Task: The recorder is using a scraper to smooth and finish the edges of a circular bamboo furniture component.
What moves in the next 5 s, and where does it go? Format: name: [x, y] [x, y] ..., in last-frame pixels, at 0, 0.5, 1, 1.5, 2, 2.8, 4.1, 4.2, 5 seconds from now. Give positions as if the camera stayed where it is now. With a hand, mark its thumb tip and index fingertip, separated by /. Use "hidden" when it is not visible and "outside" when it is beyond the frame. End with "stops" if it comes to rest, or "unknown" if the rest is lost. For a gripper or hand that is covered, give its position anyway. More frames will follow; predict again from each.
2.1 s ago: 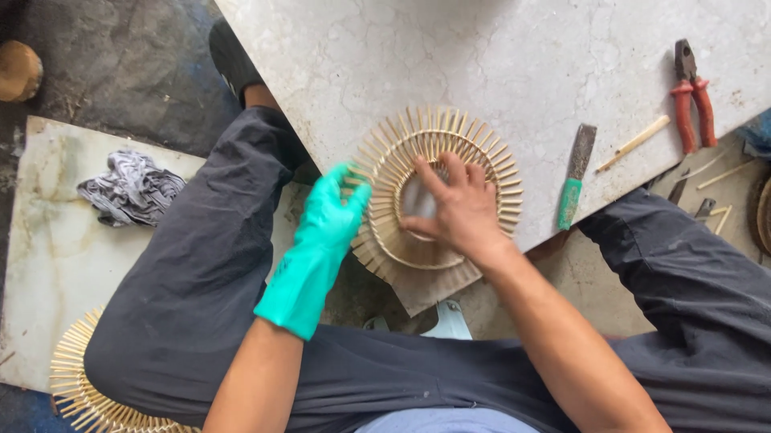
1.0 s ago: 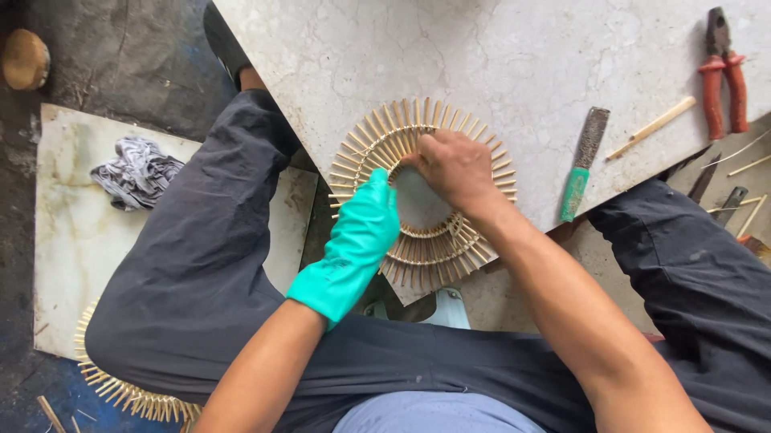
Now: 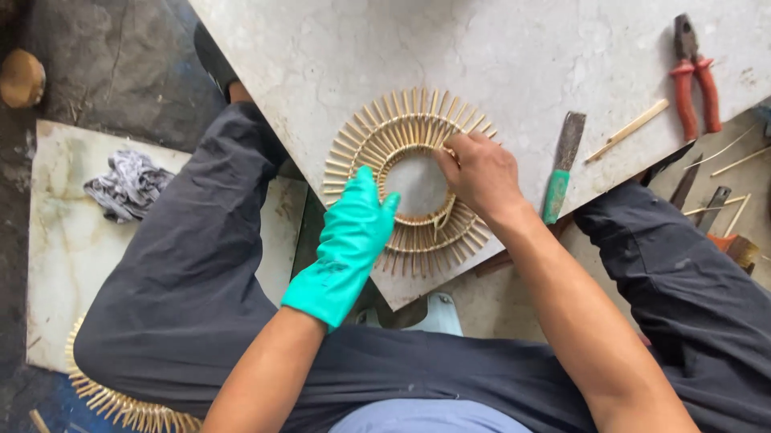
left hand: [390, 201]/[362, 176] [387, 199]/[379, 176] [392, 191]/[379, 172] [377, 188]/[374, 172] [447, 222]/[438, 134] [407, 191]/[374, 129] [324, 179]/[335, 175] [326, 177]/[334, 171] [390, 192]/[373, 156]
right hand: [439, 156]/[448, 154] [422, 147]/[439, 156] [458, 164]/[460, 173] [519, 152]/[521, 154] [515, 155]/[508, 158] [501, 155]/[517, 147] [396, 226]/[396, 158] [397, 223]/[396, 156] [459, 163]/[458, 150]

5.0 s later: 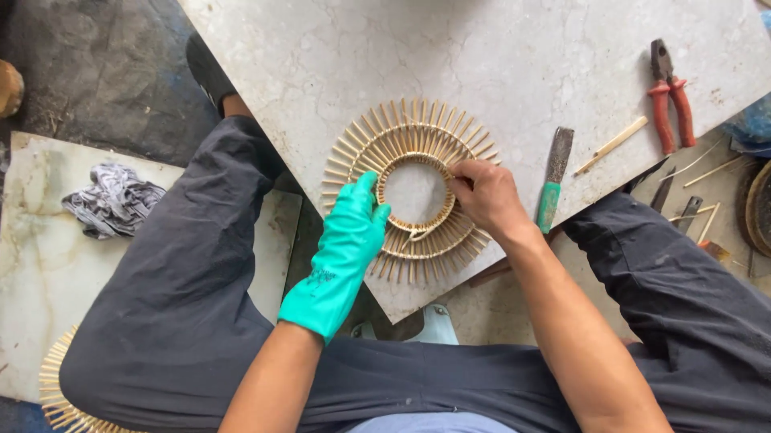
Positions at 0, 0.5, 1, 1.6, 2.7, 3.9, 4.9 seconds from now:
circular bamboo spoke frame: [414, 191] [410, 187] [414, 190] [424, 211] [413, 216] [405, 219] [416, 223]
left hand: [386, 208]/[370, 174] [391, 161]/[372, 168] [388, 199]/[363, 178] [423, 239]/[417, 218] [292, 192]/[311, 192] [305, 223]/[307, 225] [324, 232]/[323, 239]
right hand: [451, 181]/[450, 169] [411, 156]/[432, 158] [449, 184]/[459, 190] [467, 203]/[473, 207] [489, 219]/[484, 213] [524, 193]/[528, 190] [518, 201]/[517, 203]

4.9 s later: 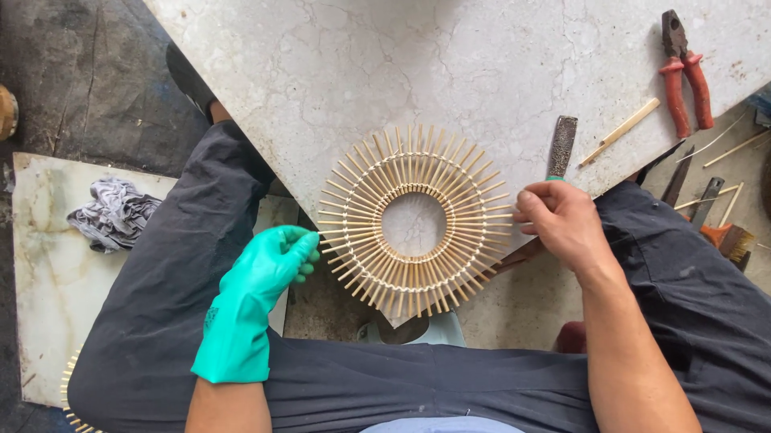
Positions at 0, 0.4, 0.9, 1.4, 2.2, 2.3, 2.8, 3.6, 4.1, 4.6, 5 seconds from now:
green-handled metal scraper: [557, 172] [557, 175] [557, 179] [461, 243] [439, 235] [415, 248] [446, 238] [416, 278] [418, 254] [433, 241] [429, 243]
left hand: [316, 240]/[317, 244] [315, 229]/[311, 216] [325, 218]/[312, 196] [343, 226]/[333, 201] [340, 223]/[330, 204] [341, 223]/[331, 205] [341, 226]/[329, 206] [338, 227]/[326, 207] [341, 223]/[295, 188] [379, 225]/[317, 164] [379, 228]/[316, 165]
right hand: [521, 199]/[522, 197] [511, 203]/[514, 202] [550, 191]/[572, 170] [460, 247]/[455, 230] [425, 225]/[435, 235] [410, 234]/[419, 240] [430, 226]/[439, 232] [407, 265]/[408, 255] [413, 253]/[420, 250] [425, 228]/[426, 219] [422, 227]/[424, 222]

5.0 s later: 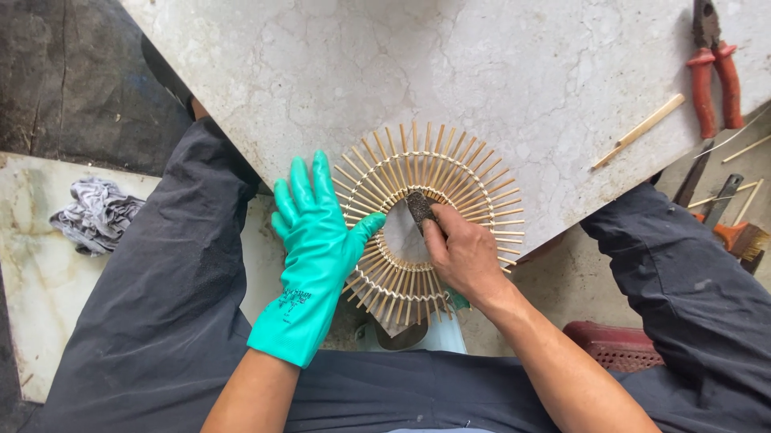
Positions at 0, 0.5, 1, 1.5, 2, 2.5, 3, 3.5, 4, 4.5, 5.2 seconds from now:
circular bamboo spoke frame: [418, 225] [418, 223] [417, 222] [418, 221] [419, 213] [419, 215] [415, 214] [412, 211] [403, 217] [404, 230] [413, 232]
green-handled metal scraper: [436, 238] [437, 238] [438, 236] [442, 235] [445, 227] [435, 229] [435, 229] [435, 237] [420, 239] [425, 241] [435, 270]
left hand: [383, 223]/[316, 156] [383, 222]/[312, 162] [386, 215]/[311, 154] [386, 215]/[311, 154] [385, 218]/[307, 160] [385, 216]/[308, 156] [383, 215]/[307, 155] [378, 223]/[304, 163] [368, 219]/[289, 158] [367, 236]/[278, 178] [386, 230]/[310, 170]
right hand: [429, 223]/[431, 218] [432, 225]/[434, 219] [432, 220]/[435, 212] [433, 217]/[436, 214] [436, 210]/[437, 204] [426, 217]/[428, 209] [428, 212]/[431, 205] [427, 234]/[431, 229] [413, 235]/[416, 230] [419, 240]/[422, 227] [426, 263]/[428, 252]

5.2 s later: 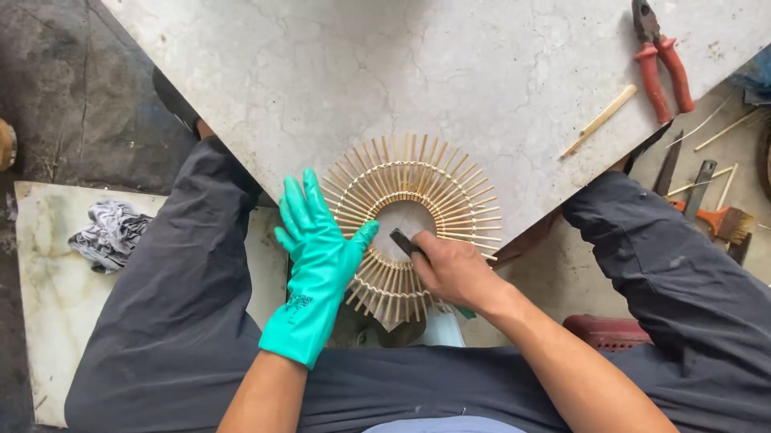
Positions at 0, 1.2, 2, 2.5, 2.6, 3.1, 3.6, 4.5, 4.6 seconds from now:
circular bamboo spoke frame: [404, 229] [409, 222] [406, 225] [406, 223] [404, 223] [407, 222] [417, 222] [422, 220] [423, 218]
green-handled metal scraper: [425, 263] [427, 248] [405, 237] [419, 263] [429, 251] [428, 244] [524, 200] [430, 235] [449, 232]
left hand: [378, 229]/[305, 176] [382, 229]/[310, 177] [378, 228]/[312, 174] [377, 228]/[310, 176] [376, 232]/[309, 178] [378, 229]/[314, 173] [369, 223]/[307, 174] [390, 229]/[328, 174] [391, 227]/[327, 171]
right hand: [416, 257]/[418, 247] [424, 247]/[428, 243] [397, 231]/[398, 225] [409, 257]/[411, 250] [422, 246]/[427, 247] [426, 242]/[431, 242] [523, 175]/[522, 171] [415, 218]/[414, 214] [439, 211]/[442, 213]

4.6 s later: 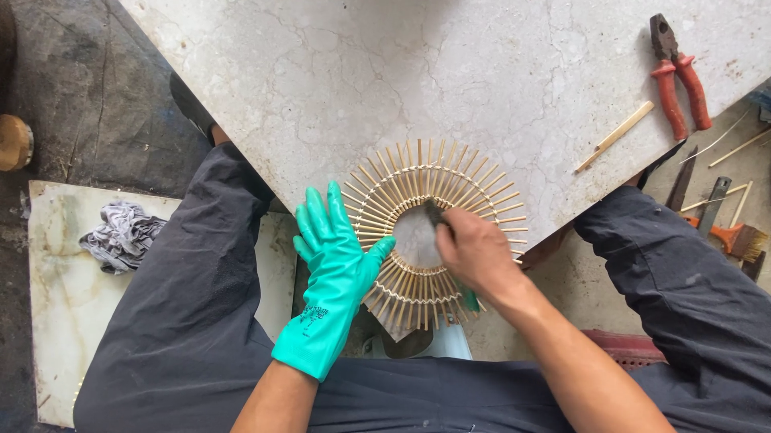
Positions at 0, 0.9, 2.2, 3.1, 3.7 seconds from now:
green-handled metal scraper: [451, 249] [459, 261] [444, 260] [428, 256] [437, 253]
right hand: [441, 228]/[444, 230] [447, 252]/[451, 254] [436, 250]/[437, 246] [418, 244]/[425, 243] [426, 221]/[434, 230]

